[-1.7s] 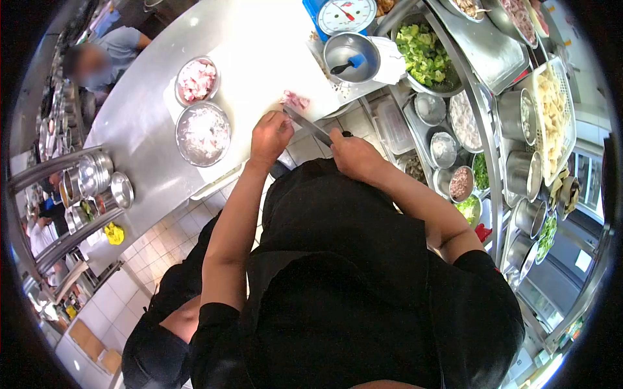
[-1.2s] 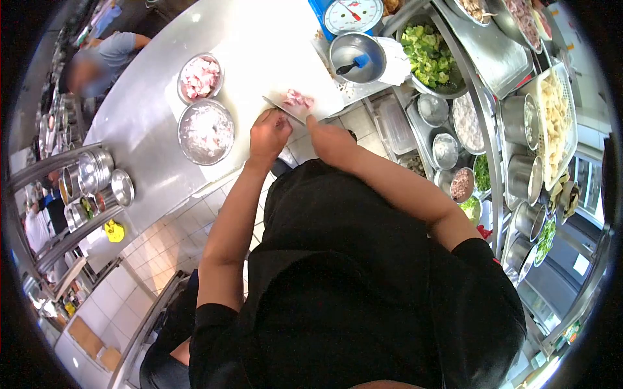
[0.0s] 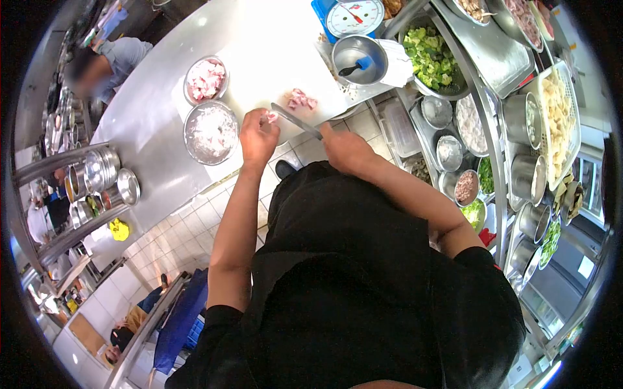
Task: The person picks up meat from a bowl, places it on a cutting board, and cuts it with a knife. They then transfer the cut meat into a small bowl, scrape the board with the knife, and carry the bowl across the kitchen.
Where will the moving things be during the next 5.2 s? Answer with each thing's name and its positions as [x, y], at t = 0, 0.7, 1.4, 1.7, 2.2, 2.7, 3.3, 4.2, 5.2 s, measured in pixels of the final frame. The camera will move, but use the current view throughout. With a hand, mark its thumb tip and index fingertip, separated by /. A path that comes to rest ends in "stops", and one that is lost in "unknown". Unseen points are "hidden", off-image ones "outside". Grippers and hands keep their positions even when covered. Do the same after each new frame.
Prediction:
cleaver with red handle: [300, 124] [282, 118] [313, 107] [303, 114] [307, 113] [310, 124] [312, 117] [306, 121] [296, 117]
piece of raw meat: [271, 117] [275, 124] [271, 107] [224, 112] hidden hidden hidden hidden hidden
piece of raw meat: hidden hidden hidden hidden hidden [195, 124] [285, 115] [284, 115] [279, 116]
left hand: [274, 119]/[268, 112] [274, 120]/[272, 119] [273, 109]/[273, 97] [226, 112]/[224, 104] [218, 132]/[210, 128] [198, 120]/[189, 118] [289, 121]/[283, 109] [286, 118]/[282, 112] [284, 115]/[278, 109]
right hand: [335, 143]/[330, 134] [305, 136]/[307, 130] [332, 127]/[339, 122] [326, 134]/[331, 128] [330, 131]/[334, 127] [335, 139]/[338, 133] [341, 140]/[340, 130] [336, 142]/[333, 135] [334, 139]/[331, 132]

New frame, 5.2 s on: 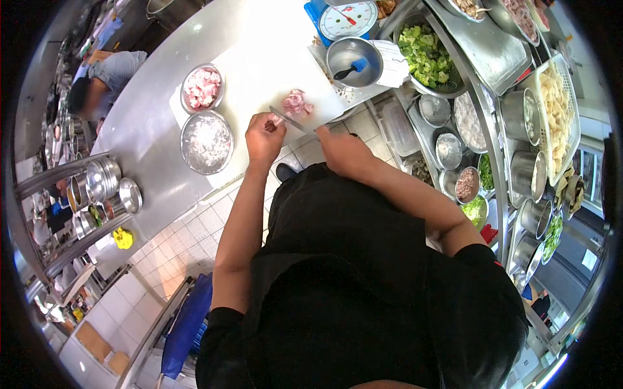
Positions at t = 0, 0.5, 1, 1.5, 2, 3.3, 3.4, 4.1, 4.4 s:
cleaver with red handle: [293, 123] [287, 121] [303, 127] [296, 109] [297, 108] [288, 119] [293, 115] [315, 136] [325, 132]
piece of raw meat: [275, 123] [278, 126] [276, 122] [277, 120] [283, 124] [283, 129] [280, 121] [280, 124] [291, 118]
right hand: [331, 143]/[328, 136] [317, 137]/[315, 133] [331, 145]/[329, 139] [326, 126]/[323, 115] [321, 125]/[327, 119] [318, 135]/[318, 130] [323, 137]/[323, 129] [343, 150]/[344, 136] [355, 151]/[354, 134]

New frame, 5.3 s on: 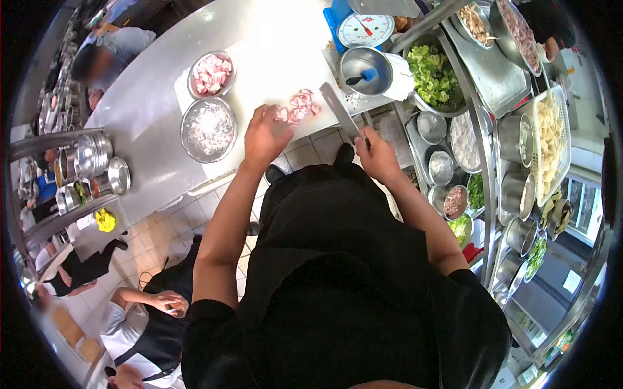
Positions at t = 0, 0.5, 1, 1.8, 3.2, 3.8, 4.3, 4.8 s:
cleaver with red handle: [343, 115] [323, 118] [251, 87] [310, 91] [306, 86] stops
small steel bowl of cut pink meat: [211, 75] [211, 75] [211, 75] [211, 75] [181, 65] [121, 86] hidden hidden
pile of cut raw meat: [301, 105] [299, 102] [214, 73] hidden hidden hidden hidden hidden
left hand: [287, 126]/[278, 104] [305, 113]/[294, 89] [221, 80]/[209, 64] [172, 83]/[175, 72] [181, 230]/[185, 227] [191, 246]/[194, 249] [197, 269]/[198, 267] [200, 270]/[203, 272]
right hand: [357, 139]/[361, 135] [331, 133]/[331, 137] [262, 95]/[265, 100] [312, 111]/[315, 97] [196, 63]/[213, 47] [128, 83]/[136, 77] [99, 108]/[102, 107] [110, 110]/[113, 111]

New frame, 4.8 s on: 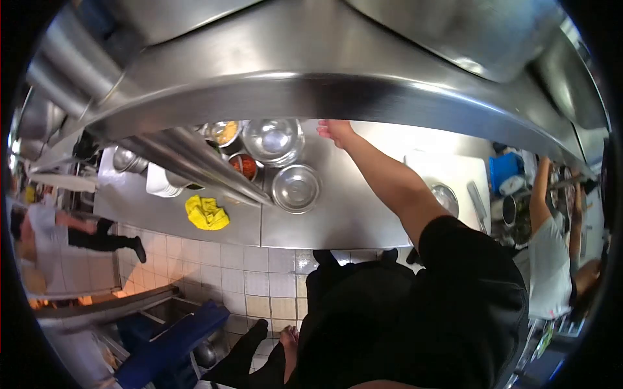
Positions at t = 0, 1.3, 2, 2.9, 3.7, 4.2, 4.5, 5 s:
larger steel bowl with pale meat scraps: [443, 201] [443, 201] [445, 231] [433, 259] [450, 230] [448, 221] stops
left hand: [287, 322]/[290, 326] [287, 308]/[287, 313] [287, 290]/[286, 292] [273, 268]/[268, 269] [266, 277]/[265, 279] [271, 285]/[274, 285] [277, 283]/[279, 283] [280, 281]/[280, 283]
right hand: [323, 115]/[322, 118] [458, 212]/[458, 214] [459, 244]/[459, 248] [442, 278]/[441, 281] [453, 251]/[451, 253] [447, 244]/[445, 246] [453, 247]/[449, 248] [426, 281]/[423, 282]

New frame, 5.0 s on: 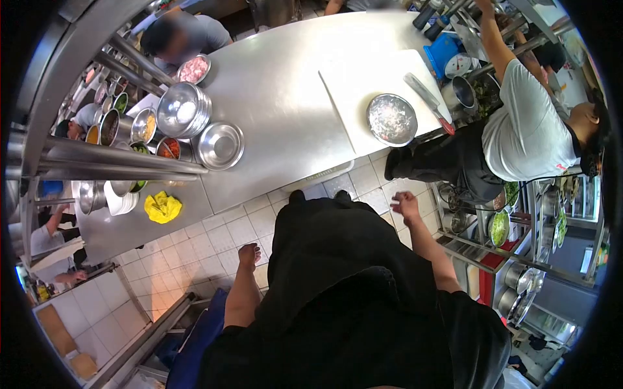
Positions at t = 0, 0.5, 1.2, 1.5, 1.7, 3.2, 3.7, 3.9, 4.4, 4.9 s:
left hand: [255, 241]/[255, 243] [252, 238]/[254, 238] [241, 233]/[239, 236] [245, 242]/[243, 245] [245, 240]/[244, 243] [252, 225]/[253, 225] [254, 230]/[256, 230] stops
right hand: [397, 191]/[396, 192] [392, 237]/[393, 238] [404, 242]/[405, 241] [401, 249]/[404, 248] [404, 246]/[406, 243] [398, 240]/[396, 239] [401, 235]/[398, 235] [404, 232]/[401, 232] stops

